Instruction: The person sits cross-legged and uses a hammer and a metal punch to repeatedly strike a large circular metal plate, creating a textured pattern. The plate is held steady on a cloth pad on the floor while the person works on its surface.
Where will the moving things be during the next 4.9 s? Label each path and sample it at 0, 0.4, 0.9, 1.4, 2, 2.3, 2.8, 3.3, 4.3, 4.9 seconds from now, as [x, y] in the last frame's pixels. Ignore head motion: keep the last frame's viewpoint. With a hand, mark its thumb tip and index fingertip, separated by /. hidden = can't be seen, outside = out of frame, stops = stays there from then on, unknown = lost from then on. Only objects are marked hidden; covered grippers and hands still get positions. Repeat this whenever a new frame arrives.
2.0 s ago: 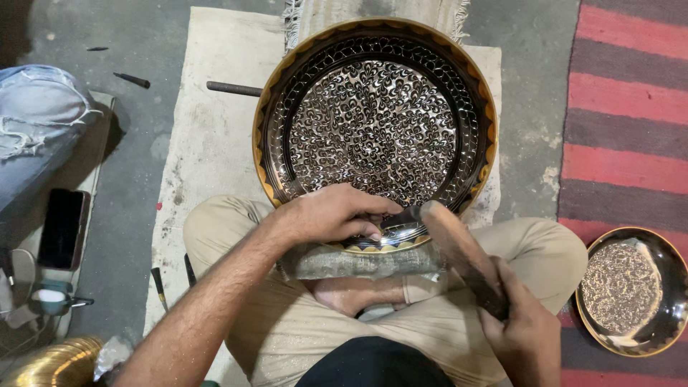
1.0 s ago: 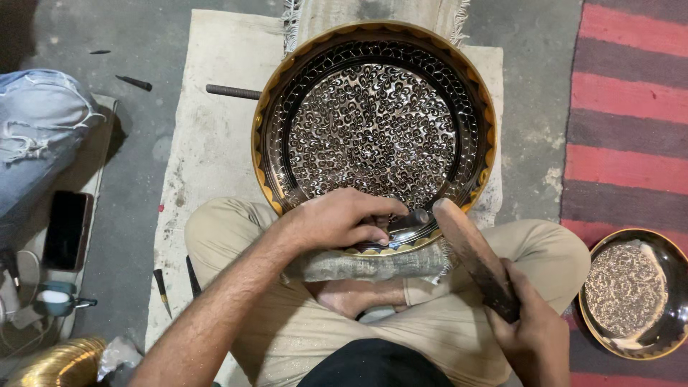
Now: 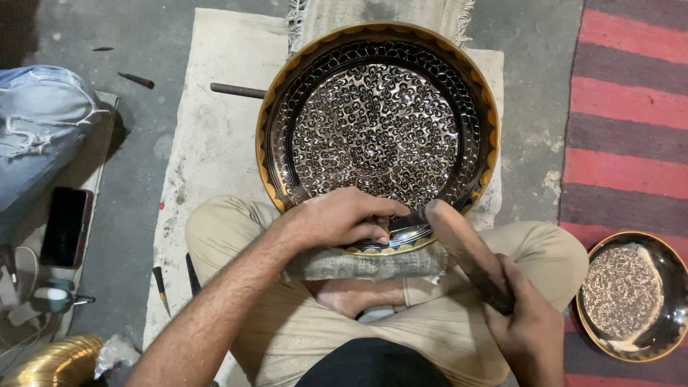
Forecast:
wooden mallet stick: [475, 260] [481, 265] [491, 267] [520, 271] [561, 258] [477, 251] [531, 257] [500, 261] [488, 253] [560, 219]
right hand: [482, 298]/[507, 261] [488, 303]/[511, 271] [489, 296]/[517, 267] [487, 301]/[514, 261] [491, 281]/[518, 264] [487, 286]/[510, 246] [490, 291]/[514, 256] [488, 299]/[512, 261] [506, 296]/[523, 247] [486, 261]/[516, 229]

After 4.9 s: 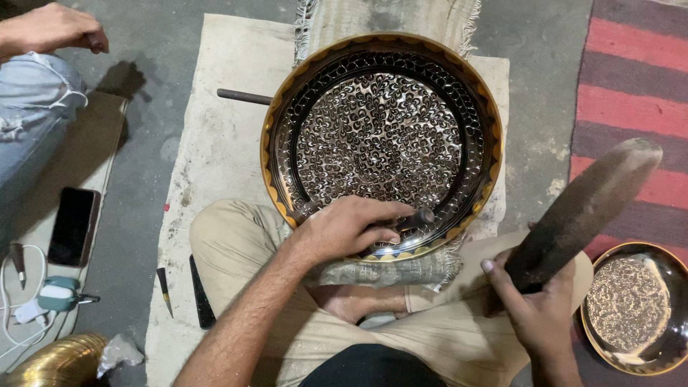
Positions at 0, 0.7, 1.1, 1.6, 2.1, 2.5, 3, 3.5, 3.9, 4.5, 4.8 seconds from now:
wooden mallet stick: [564, 228] [502, 248] [526, 260] [510, 261] [512, 256] [511, 239] [484, 176] [476, 223] [475, 211] [496, 210] [477, 229]
metal punch: [411, 221] [410, 221] [410, 222] [408, 222] [409, 222] [404, 213] [379, 203] [389, 225] stops
left hand: [398, 238]/[414, 211] [398, 239]/[414, 211] [398, 238]/[414, 214] [397, 239]/[413, 213] [399, 238]/[415, 211] [394, 231]/[406, 199] [391, 232]/[377, 197] [389, 246]/[384, 215] stops
right hand: [489, 268]/[519, 237] [500, 290]/[521, 246] [505, 300]/[530, 250] [509, 299]/[528, 251] [507, 294]/[530, 250] [521, 283]/[540, 234] [472, 217]/[500, 178] [498, 266]/[509, 211] [515, 256]/[506, 195] [511, 265]/[504, 204] [520, 272]/[506, 207]

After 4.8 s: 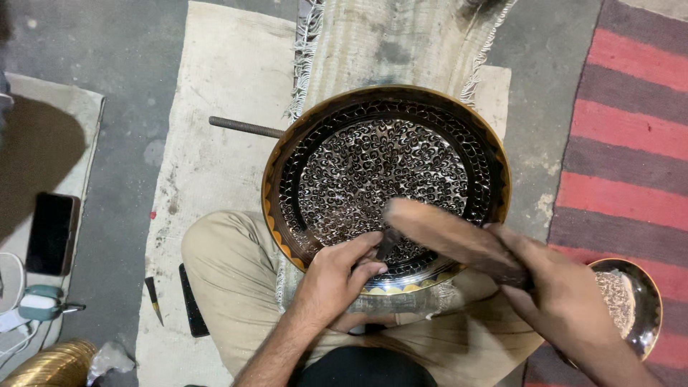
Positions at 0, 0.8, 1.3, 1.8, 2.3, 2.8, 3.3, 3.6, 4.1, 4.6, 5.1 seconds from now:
wooden mallet stick: [468, 245] [497, 258] [507, 260] [520, 214] [469, 207] [497, 214] [508, 223] [456, 223] [513, 222] [472, 207] [495, 280]
metal punch: [387, 244] [385, 249] [375, 247] [354, 254] [354, 250] [356, 255] [355, 261] [357, 252] [354, 259] [384, 235] [406, 256]
left hand: [385, 265]/[378, 234] [383, 265]/[378, 236] [379, 259]/[372, 235] [374, 260]/[355, 240] [374, 258]/[354, 242] [375, 259]/[358, 246] [372, 259]/[358, 250] [370, 259]/[357, 243] [372, 256]/[356, 243] [382, 263]/[382, 226] [390, 274]/[413, 245]
right hand: [506, 290]/[498, 227] [517, 292]/[508, 231] [533, 289]/[513, 231] [518, 227]/[482, 187] [499, 225]/[450, 174] [506, 230]/[451, 183] [510, 241]/[469, 186] [512, 248]/[468, 191] [514, 234]/[471, 184] [474, 247]/[493, 200] [477, 317]/[516, 279]

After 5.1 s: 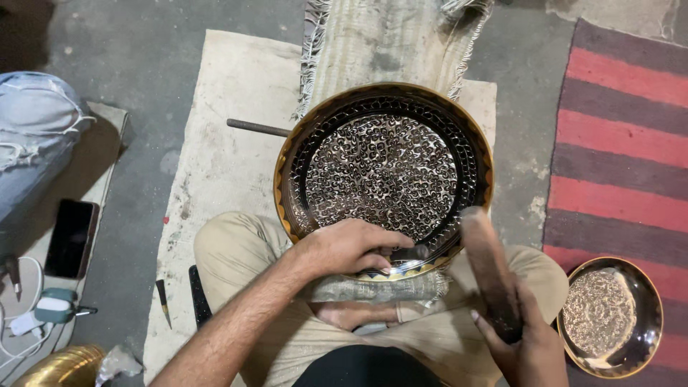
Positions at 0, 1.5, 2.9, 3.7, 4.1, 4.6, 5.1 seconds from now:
wooden mallet stick: [493, 279] [481, 297] [447, 214] [492, 207] [491, 195] [431, 182] [441, 205]
metal punch: [405, 255] [405, 255] [350, 230] [349, 229] [346, 241] stops
left hand: [391, 272]/[412, 244] [390, 270]/[413, 248] [366, 248]/[351, 220] [363, 244]/[347, 220] [365, 248]/[348, 229] [365, 251]/[344, 235] [361, 248]/[346, 237]
right hand: [478, 317]/[514, 278] [474, 328]/[498, 295] [448, 252]/[469, 211] [497, 225]/[463, 182] [494, 209]/[455, 170] [470, 201]/[428, 157] [470, 219]/[415, 173]

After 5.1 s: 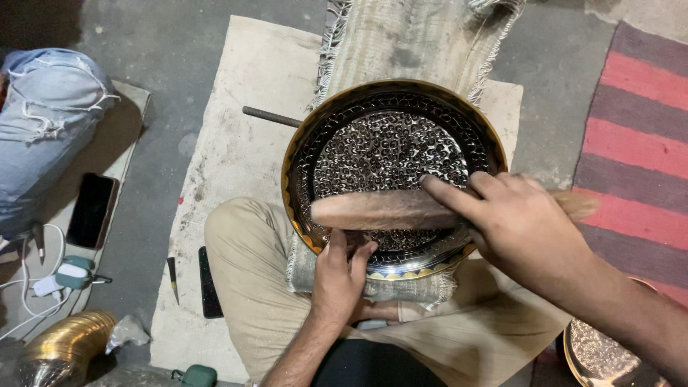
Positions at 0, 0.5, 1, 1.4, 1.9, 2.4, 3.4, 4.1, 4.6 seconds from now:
wooden mallet stick: [451, 209] [477, 207] [449, 198] [462, 189] [467, 189] [483, 216] [510, 275] [548, 293] [472, 286]
metal punch: [354, 239] [353, 241] [354, 235] [349, 238] [344, 248] [332, 230] [410, 242] [410, 247] [411, 249]
left hand: [367, 244]/[354, 232] [369, 246]/[356, 229] [369, 246]/[354, 225] [367, 247]/[351, 232] [367, 246]/[350, 236] [358, 238]/[340, 231] [396, 262]/[414, 235] [395, 267]/[413, 243] [394, 266]/[415, 241]
right hand: [481, 225]/[428, 174] [482, 226]/[432, 178] [476, 220]/[438, 167] [489, 203]/[445, 161] [466, 202]/[412, 164] [501, 234]/[467, 185] [478, 309]/[511, 270] [481, 313]/[512, 296] [470, 321]/[494, 283]

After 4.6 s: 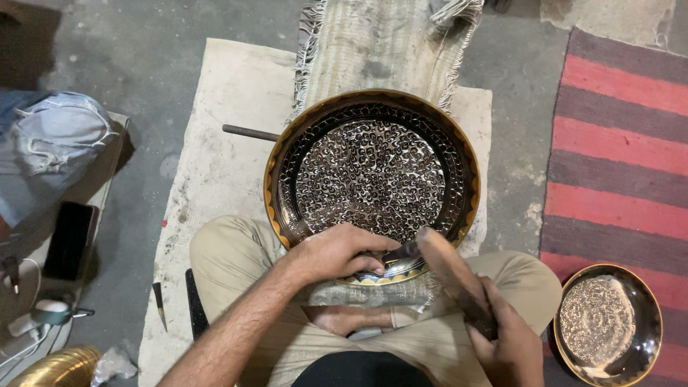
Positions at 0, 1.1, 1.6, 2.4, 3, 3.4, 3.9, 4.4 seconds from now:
wooden mallet stick: [462, 286] [477, 295] [469, 293] [465, 287] [470, 279] [464, 281] [454, 286] [485, 292]
right hand: [464, 321]/[483, 281] [472, 325]/[490, 285] [487, 330]/[496, 286] [467, 324]/[491, 283] [477, 311]/[500, 270] [469, 316]/[488, 277] [467, 320]/[490, 280] [469, 318]/[489, 275]

